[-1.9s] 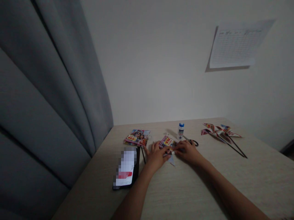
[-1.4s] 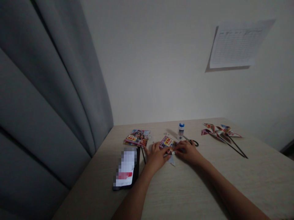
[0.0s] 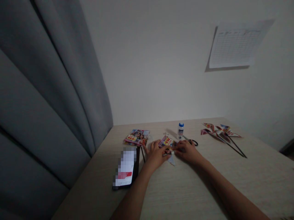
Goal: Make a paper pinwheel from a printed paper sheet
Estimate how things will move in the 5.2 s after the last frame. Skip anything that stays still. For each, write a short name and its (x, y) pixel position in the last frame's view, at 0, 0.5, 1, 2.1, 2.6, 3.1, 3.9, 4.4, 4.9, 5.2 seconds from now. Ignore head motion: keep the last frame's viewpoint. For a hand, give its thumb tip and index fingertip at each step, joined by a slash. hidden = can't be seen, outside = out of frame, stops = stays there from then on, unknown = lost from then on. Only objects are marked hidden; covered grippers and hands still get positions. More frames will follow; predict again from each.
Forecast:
left hand: (170, 157)/(169, 147) (170, 157)/(168, 146) (169, 157)/(167, 146) (160, 155)/(162, 141) (161, 149)/(162, 142) (164, 151)/(164, 144) (165, 152)/(166, 150) stops

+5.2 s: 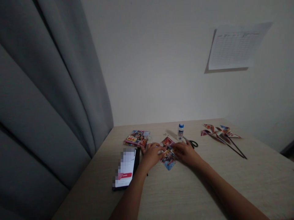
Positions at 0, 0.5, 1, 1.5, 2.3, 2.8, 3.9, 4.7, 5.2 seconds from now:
glue bottle with blue cap: (181, 131) (181, 131) (181, 131) (182, 130) (181, 138) (175, 142) (172, 141) (179, 138) (182, 132)
right hand: (176, 152)/(171, 147) (183, 143)/(178, 135) (182, 142)/(177, 133) (187, 140)/(178, 132) (182, 140)/(179, 133) (174, 143)/(176, 145) (171, 144)/(173, 146) (180, 141)/(177, 133) (181, 138)/(180, 133)

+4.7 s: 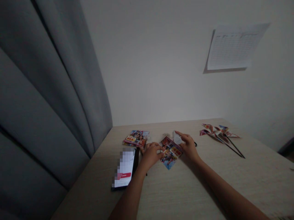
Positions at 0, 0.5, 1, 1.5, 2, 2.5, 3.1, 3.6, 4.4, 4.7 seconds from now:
glue bottle with blue cap: (178, 138) (181, 132) stops
right hand: (179, 141)/(176, 132) (181, 138)/(179, 132) (182, 138)/(179, 135) (183, 139)/(178, 134) (183, 139)/(180, 135) (173, 160)/(171, 157) (174, 161)/(170, 157) (177, 157)/(170, 155) (171, 151)/(170, 152) (170, 151)/(171, 147)

